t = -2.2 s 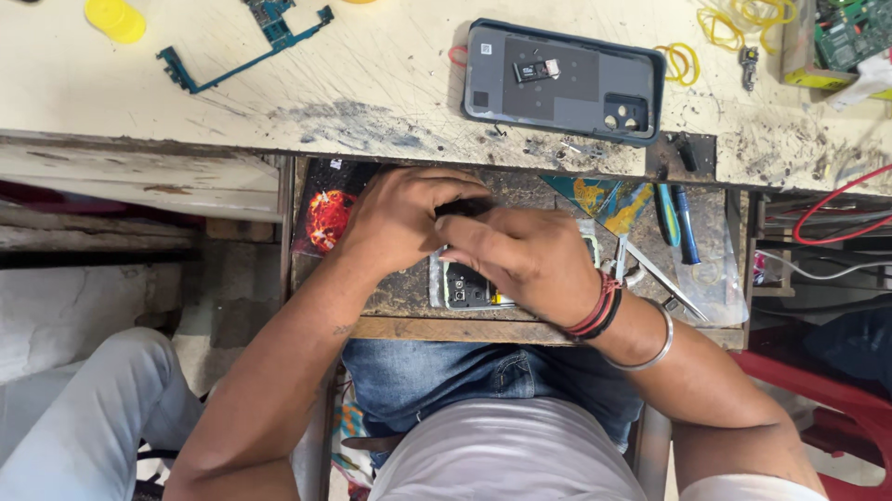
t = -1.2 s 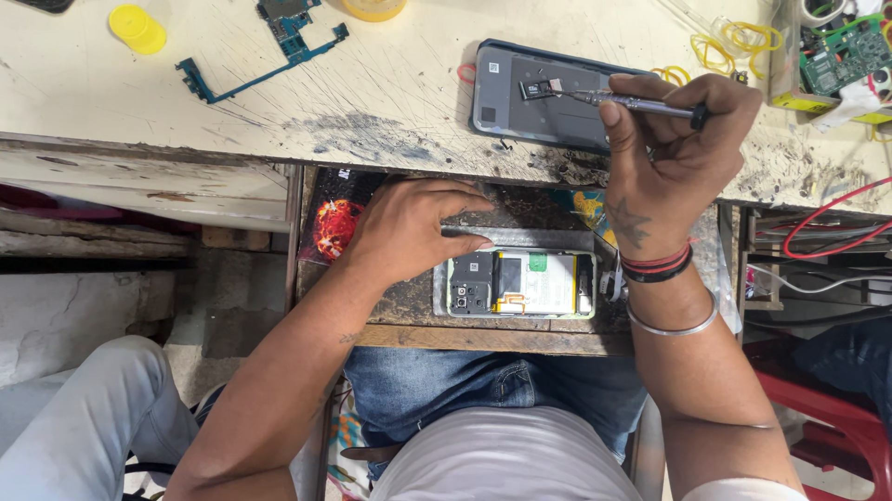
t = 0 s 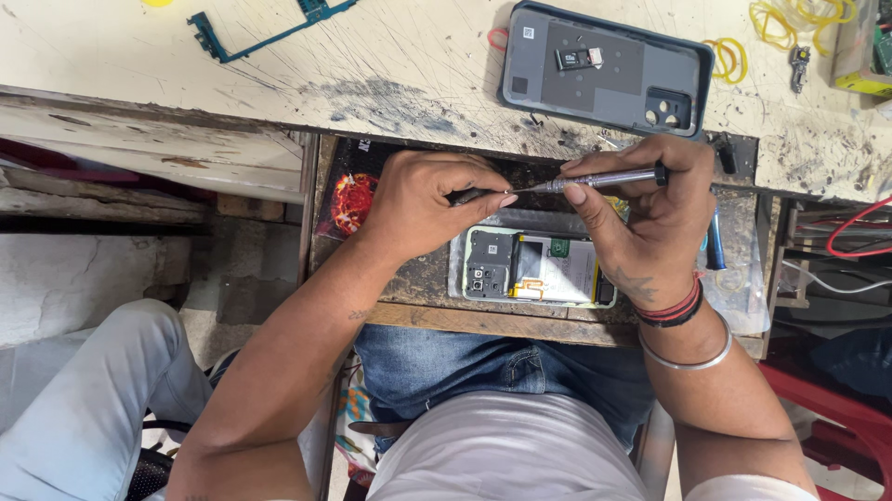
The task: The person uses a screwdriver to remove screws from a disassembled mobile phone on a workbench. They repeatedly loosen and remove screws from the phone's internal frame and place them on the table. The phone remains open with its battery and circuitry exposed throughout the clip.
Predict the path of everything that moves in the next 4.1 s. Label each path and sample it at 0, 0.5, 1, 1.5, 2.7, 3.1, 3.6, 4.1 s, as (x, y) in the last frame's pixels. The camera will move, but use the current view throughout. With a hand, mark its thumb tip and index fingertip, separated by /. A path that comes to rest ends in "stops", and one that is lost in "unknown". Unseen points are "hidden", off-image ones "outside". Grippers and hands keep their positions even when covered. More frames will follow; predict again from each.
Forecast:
silver precision screwdriver: (596, 180) (617, 184) (519, 247) (490, 253) (489, 244) (488, 241) (708, 87) (676, 62)
left hand: (509, 200)/(505, 183) (514, 211)/(511, 174) (508, 234)/(515, 186) stops
right hand: (571, 185)/(633, 160) (586, 189)/(663, 162) (496, 268)/(532, 221) (500, 279)/(486, 265) (481, 290)/(459, 267) (495, 282)/(456, 270) (675, 80)/(765, 88) (666, 56)/(725, 64)

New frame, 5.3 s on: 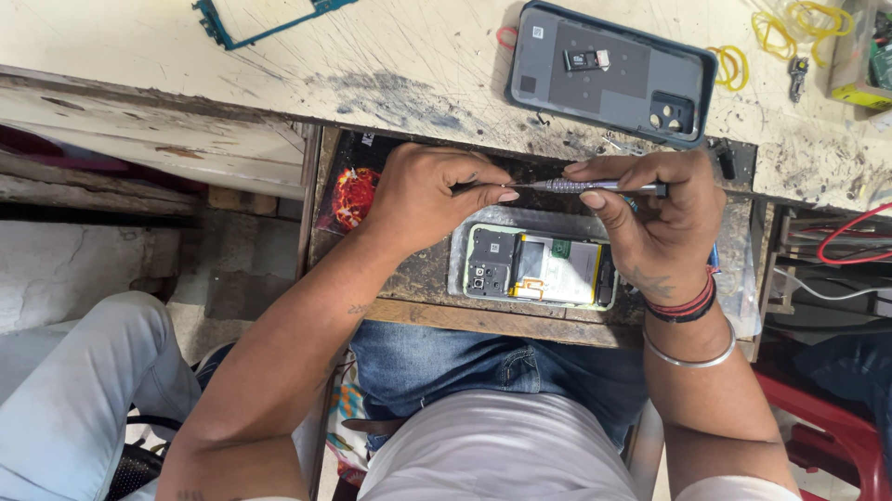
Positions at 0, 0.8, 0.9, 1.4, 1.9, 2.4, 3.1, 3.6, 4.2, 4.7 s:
silver precision screwdriver: (592, 186) (573, 200) (600, 199) (691, 298) (681, 301) (647, 305) (657, 300) (647, 301) (721, 167) (691, 161)
left hand: (514, 195)/(506, 177) (513, 212)/(505, 181) (514, 226)/(509, 175) (506, 266)/(522, 208) (508, 266)/(523, 209) (508, 266)/(523, 209) (510, 266)/(522, 215) (510, 264)/(515, 225) (512, 266)/(518, 220) (510, 264)/(519, 216)
right hand: (586, 188)/(637, 182) (565, 199)/(612, 189) (591, 204)/(643, 191) (676, 296)/(748, 279) (661, 300)/(718, 281) (647, 304)/(661, 293) (633, 309)/(653, 291) (643, 303)/(652, 287) (690, 177)/(714, 142) (691, 169)/(674, 130)

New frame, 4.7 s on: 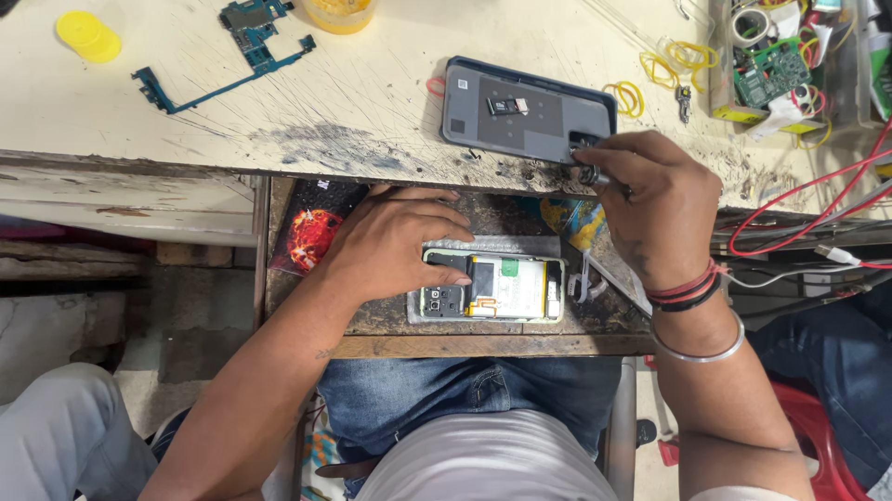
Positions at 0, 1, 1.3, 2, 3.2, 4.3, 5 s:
silver precision screwdriver: (602, 177) (625, 225) (648, 176) (661, 124) (639, 102) (542, 240) (547, 239)
grey phone back panel: (530, 114) (549, 138) (590, 81) (604, 51) (606, 66) stops
left hand: (461, 284)/(464, 239) (465, 283)/(468, 236) (463, 283)/(468, 235) (464, 281)/(468, 234) (464, 281)/(468, 234) (472, 263)/(472, 228) (467, 246)/(471, 230)
right hand: (604, 183)/(584, 152) (636, 172)/(639, 159) (679, 133)/(665, 115) (670, 133)/(660, 93) (624, 98)/(639, 92) (532, 247)/(546, 231) (530, 246)/(543, 230)

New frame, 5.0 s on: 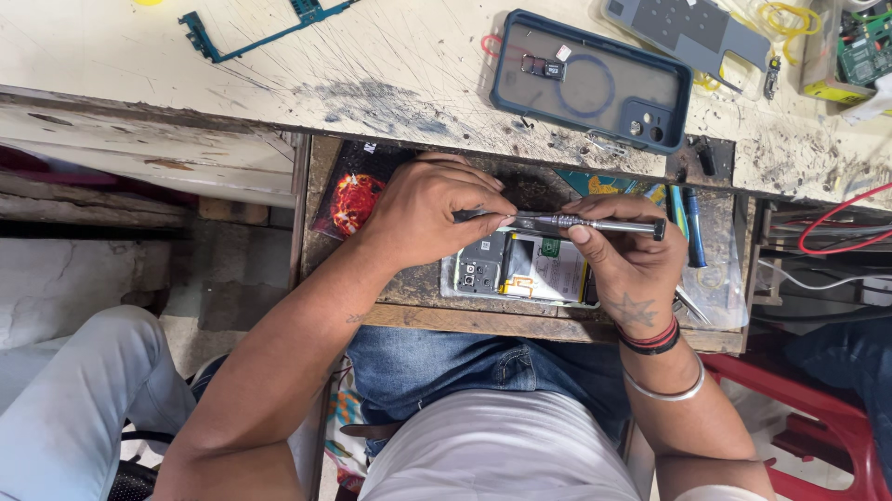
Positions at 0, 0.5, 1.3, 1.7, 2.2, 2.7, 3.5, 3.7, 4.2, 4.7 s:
silver precision screwdriver: (592, 224) (589, 226) (683, 278) (669, 268) (652, 269) (655, 262) (657, 258) (657, 258) (671, 62) (675, 71)
left hand: (505, 225)/(511, 208) (503, 227)/(507, 208) (500, 265)/(508, 220) stops
right hand: (573, 231)/(589, 214) (568, 231)/(583, 217) (663, 276)/(741, 255) (649, 267)/(718, 244) (634, 264)/(667, 233) (618, 265)/(662, 232) (623, 261)/(673, 223) (641, 263)/(694, 224) (668, 67)/(710, 73) (679, 75)/(714, 82)

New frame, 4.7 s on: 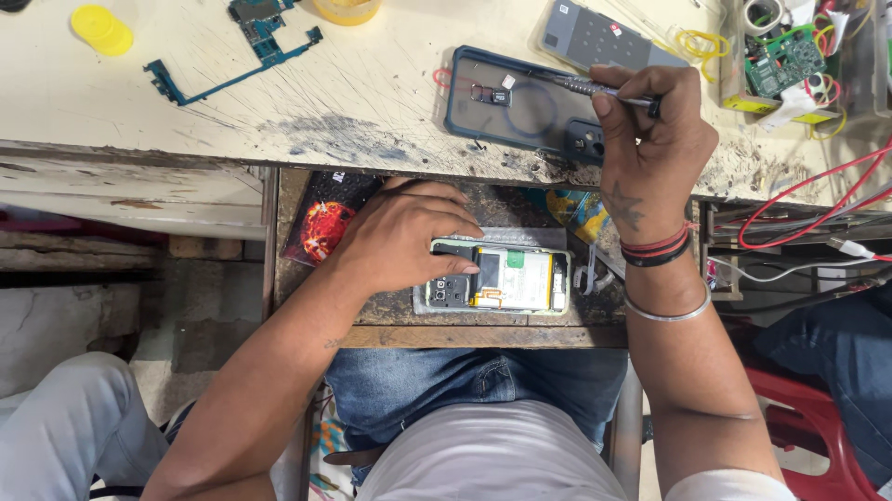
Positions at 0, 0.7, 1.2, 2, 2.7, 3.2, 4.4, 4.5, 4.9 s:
silver precision screwdriver: (602, 90) (614, 105) (552, 236) (538, 243) (630, 254) (630, 261) (623, 253) (618, 253) (614, 242)
left hand: (472, 275)/(477, 235) (471, 272)/(476, 231) (478, 247)/(481, 203) (469, 236)/(466, 220) (472, 268)/(479, 220) (471, 274)/(474, 234) (473, 277)/(470, 244) (473, 276)/(470, 243) (469, 275)/(464, 247)
right hand: (606, 94)/(635, 99) (621, 108)/(645, 117) (568, 243)/(592, 240) (550, 246)/(572, 245) (628, 250)/(678, 243) (634, 254)/(674, 243) (597, 257)/(638, 232) (594, 264)/(627, 236) (579, 245)/(625, 218)

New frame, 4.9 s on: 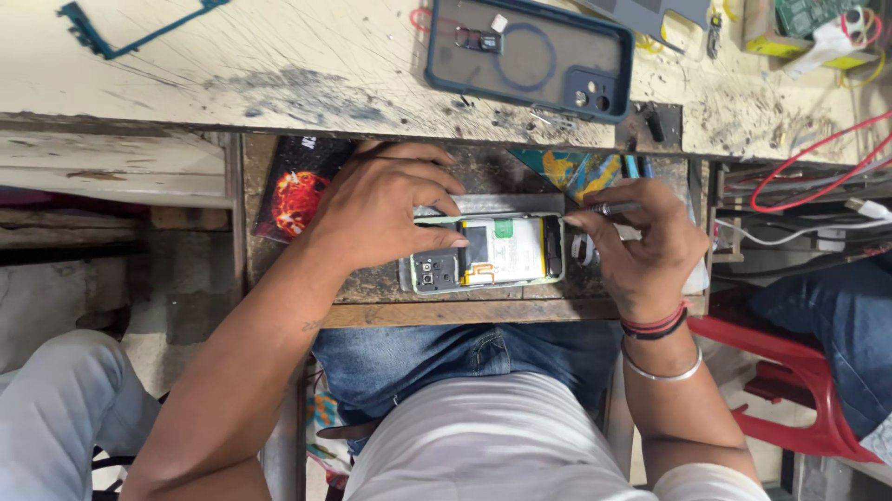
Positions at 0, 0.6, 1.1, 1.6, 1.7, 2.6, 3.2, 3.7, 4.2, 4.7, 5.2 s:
silver precision screwdriver: (613, 209) (610, 212) (617, 28) (557, 3) (577, 30) (530, 187) (531, 188) (608, 210) (632, 267) (614, 270) (613, 260)
left hand: (457, 247)/(451, 216) (457, 242)/(450, 212) (454, 243)/(448, 212) (454, 242)/(448, 209) (459, 238)/(454, 199) (459, 189)/(451, 174) (459, 189)/(452, 174) (463, 226)/(463, 170) (461, 241)/(459, 195) stops
right hand: (575, 212)/(626, 181) (589, 222)/(633, 190) (597, 38)/(669, 30) outside (566, 28)/(619, 24) (536, 191)/(569, 185) (534, 192)/(568, 185) (600, 210)/(656, 196) (622, 264)/(674, 244) (610, 270)/(637, 252) (591, 262)/(623, 239)

